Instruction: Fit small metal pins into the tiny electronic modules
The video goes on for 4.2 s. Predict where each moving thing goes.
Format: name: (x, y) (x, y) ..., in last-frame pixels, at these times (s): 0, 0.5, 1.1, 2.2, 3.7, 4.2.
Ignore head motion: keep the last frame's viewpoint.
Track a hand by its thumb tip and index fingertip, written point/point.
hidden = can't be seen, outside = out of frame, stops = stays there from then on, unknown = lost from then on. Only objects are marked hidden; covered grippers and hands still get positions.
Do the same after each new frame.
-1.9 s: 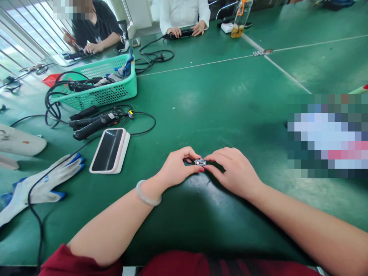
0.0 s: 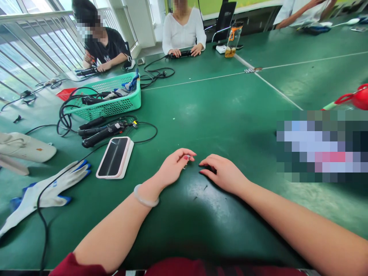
tiny grey electronic module: (187, 157) hidden hidden (197, 163) (195, 164) (186, 159)
small metal pin: hidden (195, 161) (198, 164) (202, 165) (200, 163) (201, 168)
left hand: (188, 155)/(194, 155) (185, 154)/(190, 156) (185, 156)/(189, 157) (197, 167)/(201, 158) (196, 168)/(202, 159) (188, 161)/(190, 157)
right hand: (201, 170)/(200, 167) (195, 175)/(189, 165) (199, 170)/(196, 171) (205, 162)/(202, 166) (204, 161)/(202, 166) (201, 164)/(200, 167)

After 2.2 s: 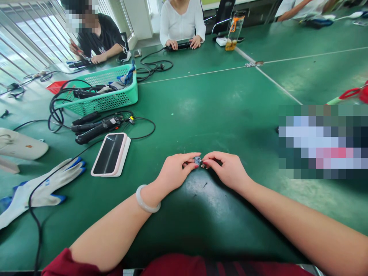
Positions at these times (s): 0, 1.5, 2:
tiny grey electronic module: (197, 160) (195, 162) (185, 156)
left hand: (197, 165)/(201, 155) (196, 166)/(202, 156) (188, 158)/(189, 154)

